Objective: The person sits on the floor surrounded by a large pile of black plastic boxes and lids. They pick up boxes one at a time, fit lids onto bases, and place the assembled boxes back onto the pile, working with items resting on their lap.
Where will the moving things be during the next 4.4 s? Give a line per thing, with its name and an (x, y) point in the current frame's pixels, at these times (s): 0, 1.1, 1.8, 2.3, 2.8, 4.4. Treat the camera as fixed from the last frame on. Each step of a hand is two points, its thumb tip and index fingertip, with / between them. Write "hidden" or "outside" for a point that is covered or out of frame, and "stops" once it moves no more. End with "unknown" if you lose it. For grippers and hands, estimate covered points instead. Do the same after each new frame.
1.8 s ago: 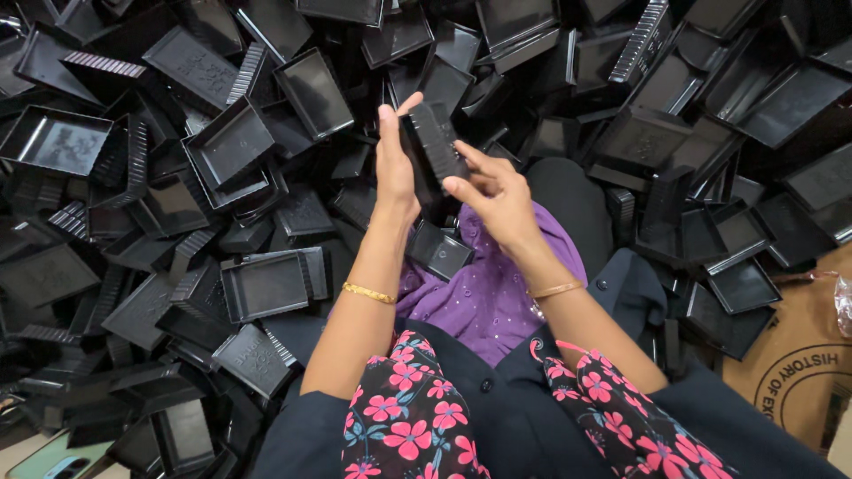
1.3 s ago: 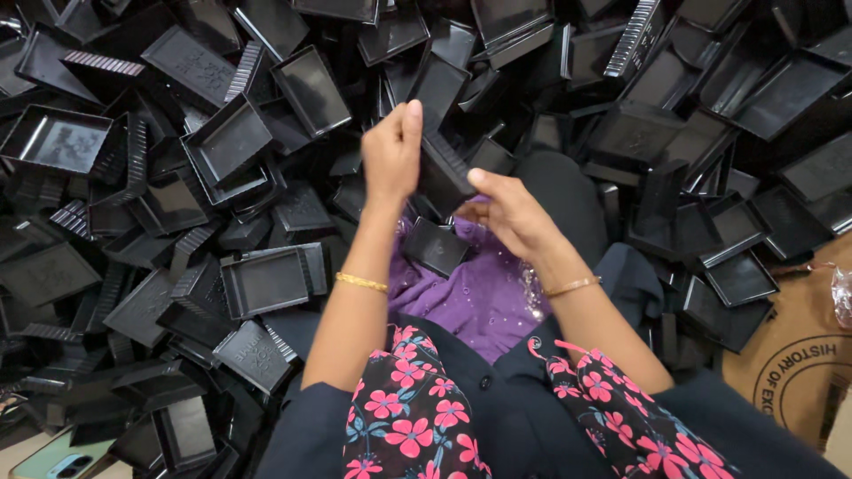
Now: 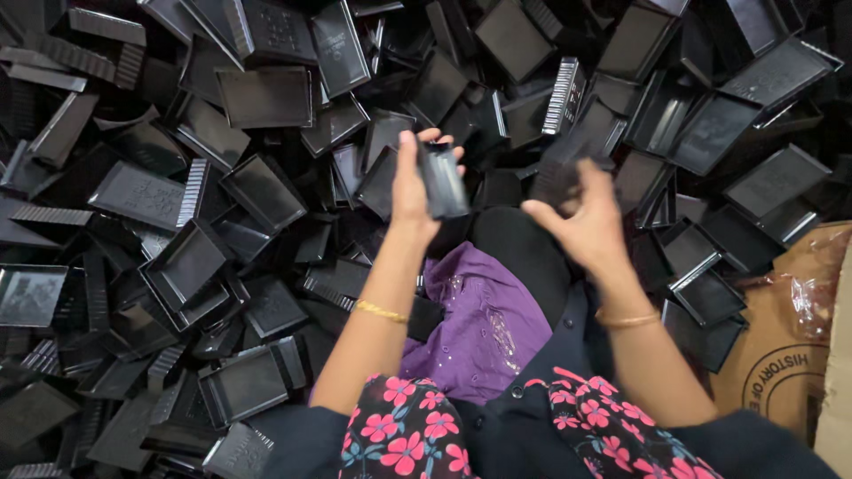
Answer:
black plastic box base: hidden hidden hidden (472, 156) (464, 195) hidden
black ribbed plastic lid: hidden hidden hidden (554, 173) (481, 198) hidden
left hand: (402, 134)/(435, 128) (475, 149)/(464, 136) (485, 108)/(507, 44) (473, 147)/(462, 91) (464, 148)/(485, 136) (444, 114)/(429, 104)
right hand: (531, 210)/(570, 162) (652, 164)/(698, 151) (555, 190)/(591, 163) (535, 187)/(601, 141) (477, 209)/(503, 161) unknown

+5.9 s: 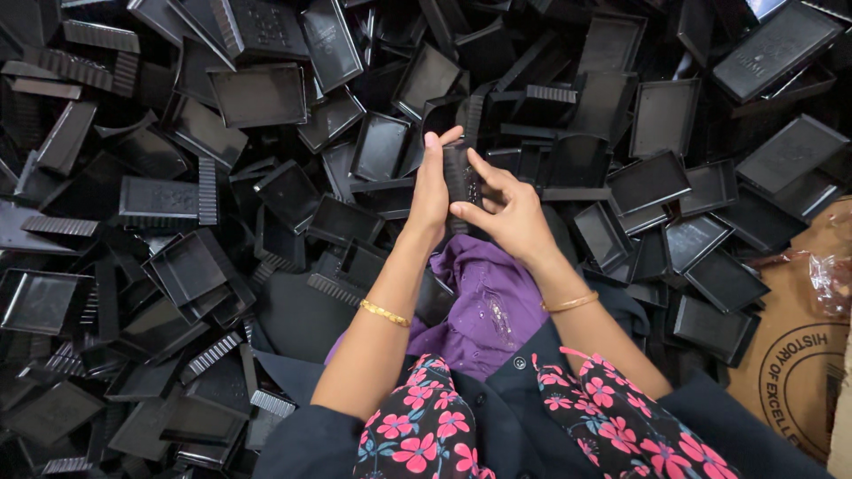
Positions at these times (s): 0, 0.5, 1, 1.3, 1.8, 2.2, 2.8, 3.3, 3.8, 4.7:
black plastic box base: (379, 146) (379, 146) (414, 121) (382, 153) (413, 158) (415, 166) (448, 175) hidden hidden hidden
black ribbed plastic lid: (551, 98) (551, 98) (551, 98) (543, 101) (437, 165) (428, 161) (454, 162) hidden hidden hidden
black plastic box base: hidden hidden hidden hidden hidden hidden hidden (427, 120) (405, 164) (438, 164)
black ribbed plastic lid: hidden hidden hidden hidden hidden hidden hidden (565, 167) (565, 167) (458, 163)
left hand: (427, 135)/(461, 130) (429, 126)/(416, 156) (404, 114)/(400, 102) (349, 133)/(345, 115) (365, 123)/(409, 106) (363, 129)/(418, 106) (385, 113)/(414, 129) (428, 138)/(414, 117) (347, 123)/(392, 110) (411, 111)/(450, 99)
right hand: (458, 209)/(470, 153) (464, 213)/(470, 189) (727, 85)/(783, 60) (516, 107)/(548, 93) (441, 211)/(463, 158) (438, 202)/(447, 156) (474, 186)/(494, 162) (580, 170)/(625, 147) (571, 148)/(571, 141) (461, 187)/(472, 126)

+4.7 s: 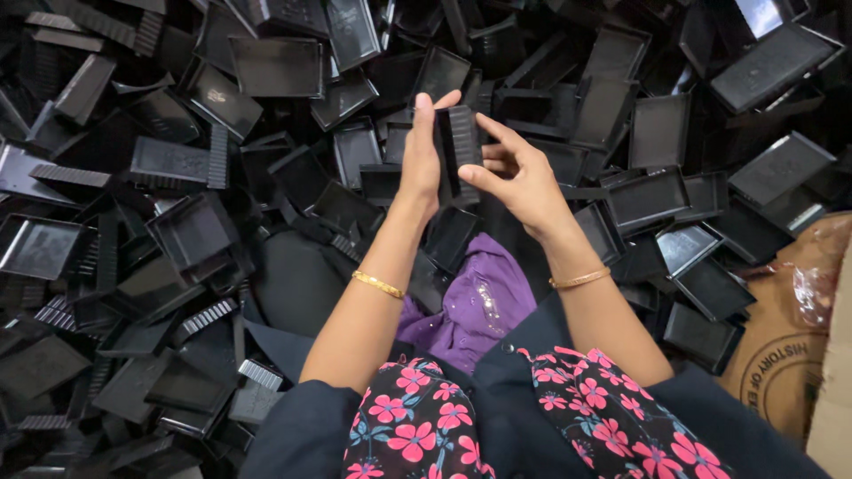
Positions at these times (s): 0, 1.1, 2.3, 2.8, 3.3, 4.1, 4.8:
black plastic box base: hidden (430, 154) (431, 158) (429, 171) hidden hidden hidden
left hand: (422, 101)/(460, 95) (430, 129)/(429, 123) (409, 115)/(439, 107) (394, 97)/(394, 128) (425, 182)/(434, 176) (367, 111)/(412, 110) (390, 118)/(430, 114)

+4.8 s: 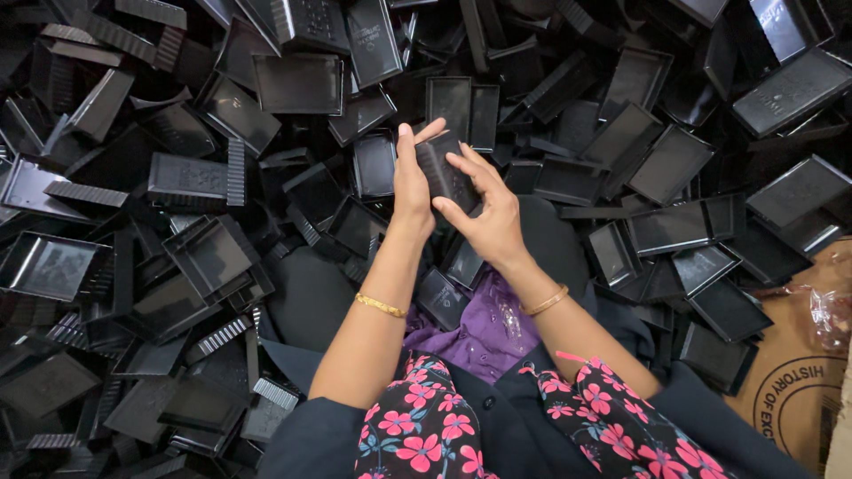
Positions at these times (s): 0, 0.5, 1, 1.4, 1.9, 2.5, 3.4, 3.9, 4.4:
black plastic box base: hidden hidden (413, 138) (394, 160) (437, 181) (439, 185) hidden hidden hidden
black ribbed plastic lid: (465, 262) (465, 262) (465, 262) (461, 223) (463, 186) (454, 183) hidden hidden hidden
black plastic box base: (374, 166) (374, 166) (374, 166) (374, 166) (374, 166) (374, 166) (374, 166) (368, 190) (383, 217)
black ribbed plastic lid: hidden hidden hidden hidden (414, 138) (414, 138) (414, 138) (414, 138) (411, 186)
left hand: (404, 130)/(443, 126) (399, 120)/(400, 148) (435, 166)/(435, 148) (388, 149)/(382, 115) (443, 150)/(454, 143) (421, 142)/(451, 139) (402, 187)/(371, 191) (337, 169)/(335, 146) (367, 173)/(367, 155)
right hand: (437, 204)/(451, 157) (440, 206)/(449, 182) (768, 167)/(808, 128) (475, 242)/(481, 228) (457, 208)/(475, 167) (458, 216)/(473, 174) (669, 127)/(702, 101) (449, 196)/(433, 160) (426, 216)/(429, 176)

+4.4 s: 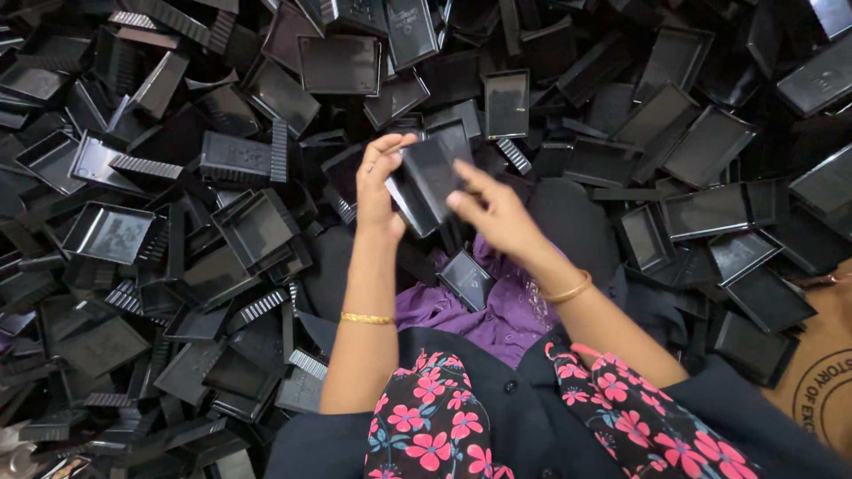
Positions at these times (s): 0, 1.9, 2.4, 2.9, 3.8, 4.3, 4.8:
black plastic box base: hidden (407, 144) (413, 150) (378, 163) (409, 188) (404, 206) hidden
black ribbed plastic lid: hidden (450, 163) (448, 166) (436, 153) (422, 182) (408, 195) hidden
left hand: (397, 159)/(398, 141) (421, 187)/(419, 179) (411, 147)/(389, 115) (371, 165)/(348, 133) (381, 159)/(414, 141) (334, 150)/(374, 169) (361, 198)/(339, 161)

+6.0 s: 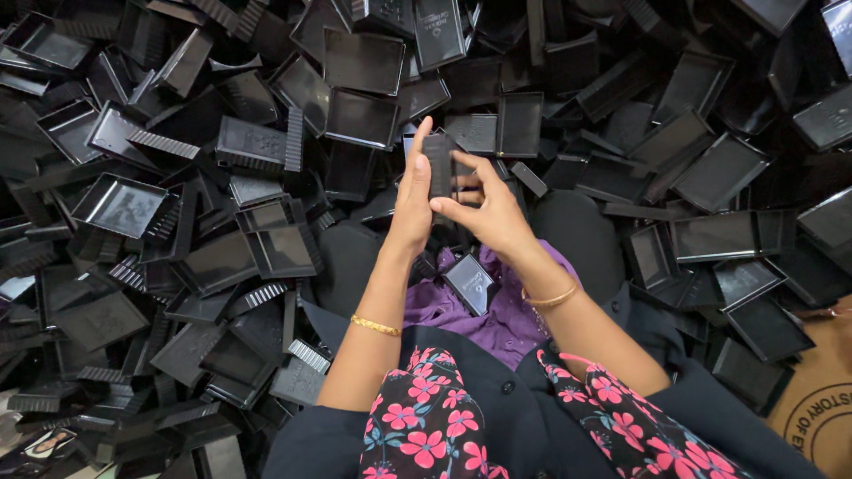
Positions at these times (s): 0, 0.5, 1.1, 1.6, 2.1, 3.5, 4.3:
black plastic box base: (430, 173) (421, 194) hidden hidden hidden hidden hidden
black ribbed plastic lid: (442, 170) (428, 184) hidden hidden hidden hidden hidden
black plastic box base: hidden hidden (422, 189) (381, 189) (439, 186) hidden hidden
black ribbed plastic lid: hidden hidden hidden (463, 205) (483, 182) hidden hidden
black plastic box base: hidden hidden hidden hidden hidden (445, 215) (447, 186)
black ribbed plastic lid: hidden hidden hidden hidden hidden (502, 205) (478, 185)
left hand: (416, 156)/(429, 125) (366, 136)/(397, 160) (400, 172)/(392, 153) (363, 175)/(360, 148) (413, 150)/(445, 148) (439, 210)/(440, 206) (432, 154)/(446, 139)
right hand: (440, 207)/(456, 157) (436, 222)/(447, 197) (602, 146)/(599, 138) (485, 190)/(499, 186) (477, 193)/(497, 155) (773, 154)/(773, 141) (472, 210)/(500, 181)

